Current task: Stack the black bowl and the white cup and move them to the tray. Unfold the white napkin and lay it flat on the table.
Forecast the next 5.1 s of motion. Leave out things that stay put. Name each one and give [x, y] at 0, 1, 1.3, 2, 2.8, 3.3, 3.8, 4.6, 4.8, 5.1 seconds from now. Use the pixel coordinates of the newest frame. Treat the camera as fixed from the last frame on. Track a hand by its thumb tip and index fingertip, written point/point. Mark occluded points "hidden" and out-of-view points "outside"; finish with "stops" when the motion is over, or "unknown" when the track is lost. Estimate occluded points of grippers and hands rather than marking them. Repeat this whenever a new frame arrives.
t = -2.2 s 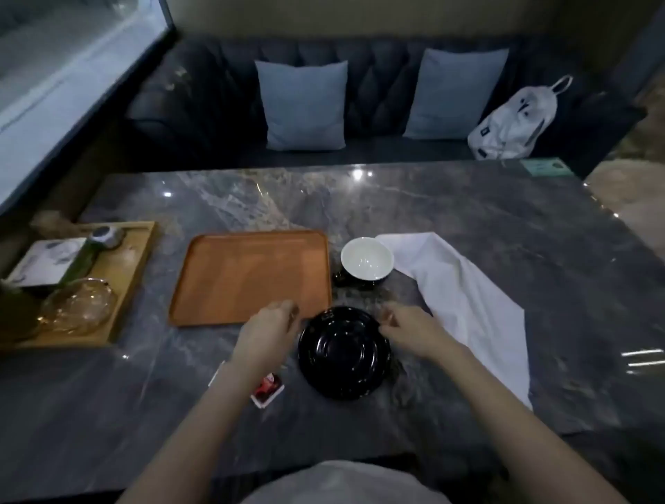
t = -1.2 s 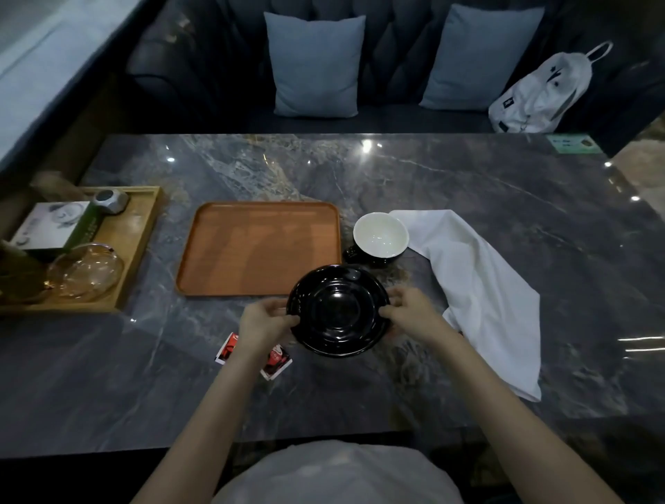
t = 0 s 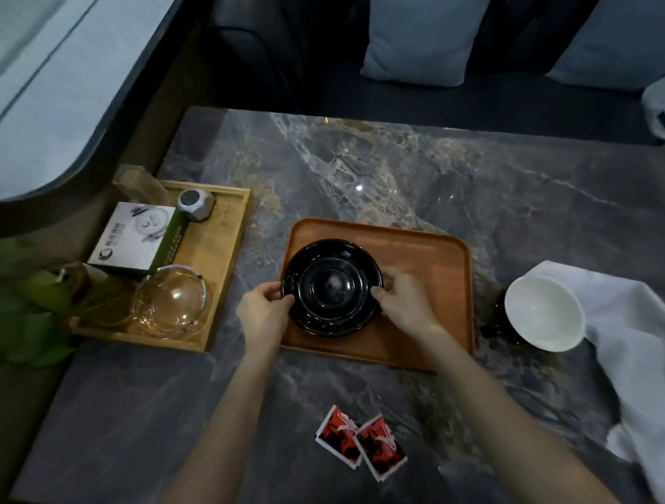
black saucer-like bowl: [332, 287] [362, 312] stops
cup, white inside and black outside: [542, 314] [542, 314] [542, 314] [538, 313] [422, 252] [333, 273] [327, 272] stops
left hand: [293, 295]/[286, 284] [336, 279]/[328, 278] [461, 319]/[453, 309] [482, 329]/[489, 322] [380, 290]/[383, 271] [302, 317]/[304, 300] [292, 310]/[295, 289] [344, 291]/[331, 282] [442, 312]/[422, 308] [612, 404]/[597, 368]
right hand: [374, 286]/[371, 270] [432, 285]/[418, 277] [568, 289]/[547, 277] [577, 327]/[558, 298] [460, 255]/[455, 227] [365, 272]/[358, 258] [355, 269]/[350, 252] [439, 296]/[444, 303] [524, 321]/[513, 315] outside

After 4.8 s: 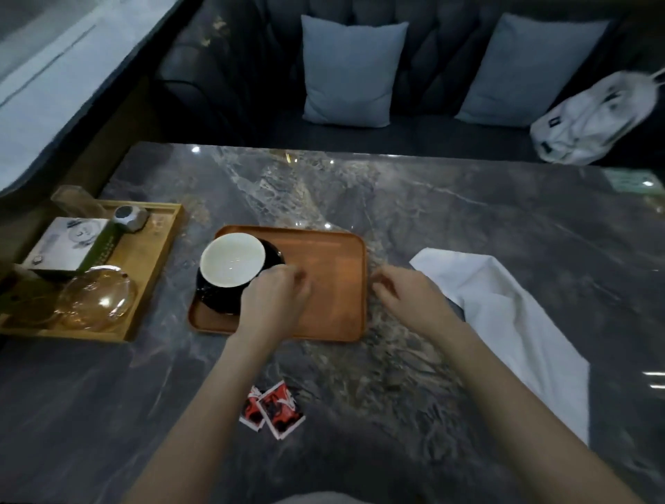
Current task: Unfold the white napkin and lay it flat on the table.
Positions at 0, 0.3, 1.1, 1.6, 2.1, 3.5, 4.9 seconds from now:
white cloth napkin: [517, 327] [517, 327] [471, 334] [450, 333] [445, 302] [438, 172] [438, 364]
left hand: [310, 275]/[300, 277] [434, 330]/[429, 307] [482, 368]/[474, 375] [496, 330]/[475, 330] [539, 274]/[531, 261] outside [485, 278]/[475, 252]
right hand: [376, 277]/[373, 277] [480, 308]/[480, 289] [493, 367]/[500, 353] [515, 312]/[510, 307] [540, 253]/[519, 252] outside [518, 235]/[505, 236]

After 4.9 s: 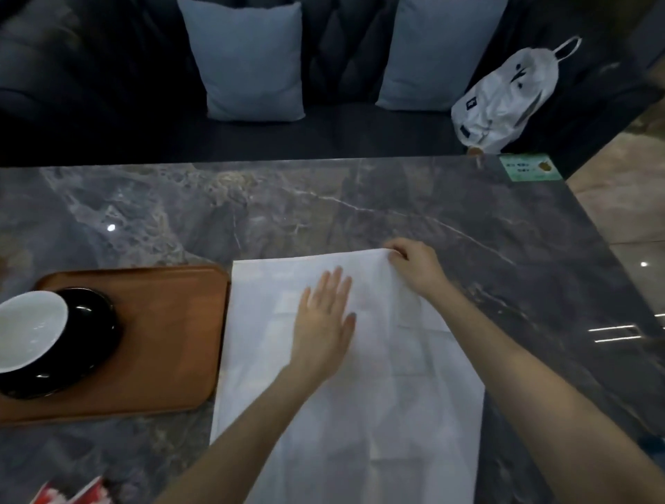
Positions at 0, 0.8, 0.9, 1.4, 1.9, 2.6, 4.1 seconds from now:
white cloth napkin: [359, 379] [346, 378] [346, 378] [337, 386] [333, 376] [346, 389] [359, 376]
left hand: [351, 310]/[344, 277] [377, 333]/[368, 306] [377, 334]/[369, 308] [387, 347]/[377, 319] [425, 406]/[412, 369] [421, 386]/[409, 346] [339, 414]/[333, 374]
right hand: [392, 253]/[382, 252] [459, 281]/[450, 283] [464, 271]/[456, 271] [482, 325]/[473, 328] [478, 424]/[454, 416] [487, 387]/[501, 402] [379, 402]/[392, 362]

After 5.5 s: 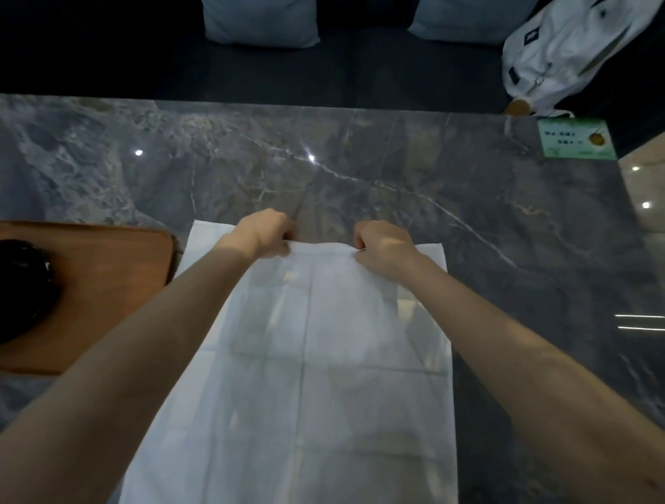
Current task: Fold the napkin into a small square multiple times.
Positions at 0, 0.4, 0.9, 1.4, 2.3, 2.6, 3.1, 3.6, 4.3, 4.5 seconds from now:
white cloth napkin: [306, 364] [299, 393] [292, 459] [293, 453] [297, 450] [294, 452] [295, 447] [294, 432] [301, 362] [298, 359]
left hand: [283, 249]/[288, 241] [260, 301]/[260, 288] [218, 430]/[244, 428] [220, 492]/[243, 484] outside outside outside outside [303, 433]/[308, 391] [305, 428]/[306, 379]
right hand: [362, 249]/[363, 247] [367, 292]/[369, 290] [355, 470]/[330, 466] outside outside outside outside outside [349, 441]/[341, 425] [373, 429]/[363, 413]

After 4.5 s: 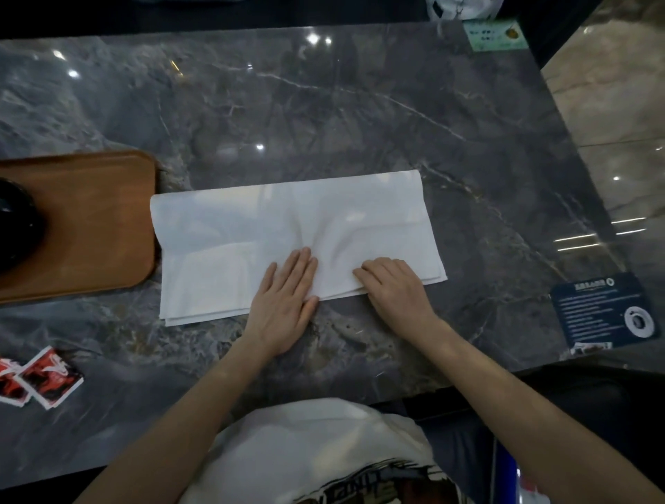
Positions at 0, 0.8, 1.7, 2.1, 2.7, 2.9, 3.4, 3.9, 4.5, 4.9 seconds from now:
left hand: [316, 290]/[307, 259] [319, 291]/[306, 257] [223, 307]/[236, 289] [185, 313]/[191, 304] [164, 304]/[172, 301] [168, 315]/[170, 318] [196, 303]/[195, 304] [307, 225]/[293, 189] [305, 219]/[294, 190] [305, 220]/[294, 191]
right hand: [373, 277]/[362, 271] [426, 278]/[424, 283] [311, 266]/[309, 240] [304, 290]/[304, 270] [311, 300]/[311, 295] [317, 299]/[314, 294] [309, 275]/[309, 276] [284, 214]/[291, 188] [377, 191]/[396, 168] [372, 246]/[389, 219]

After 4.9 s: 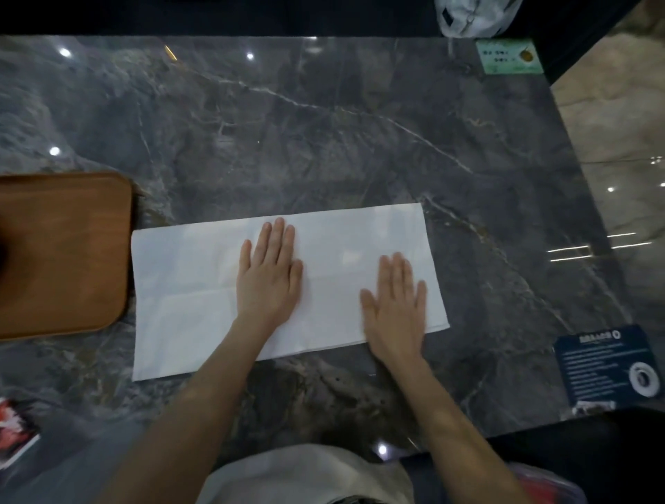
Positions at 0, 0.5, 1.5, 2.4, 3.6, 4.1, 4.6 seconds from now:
white cloth napkin: [291, 289] [291, 289] [291, 289] [290, 287] [230, 322] [218, 313] [190, 312]
left hand: [297, 259]/[286, 224] [299, 261]/[283, 222] [218, 303]/[199, 275] [333, 299]/[319, 267] [306, 235]/[310, 239] [232, 335]/[236, 309] [150, 355]/[136, 334]
right hand: [368, 289]/[388, 257] [287, 252]/[291, 218] [282, 258]/[287, 222] [402, 219]/[408, 211] [305, 192]/[290, 203] [202, 201]/[207, 208] [133, 223]/[148, 227]

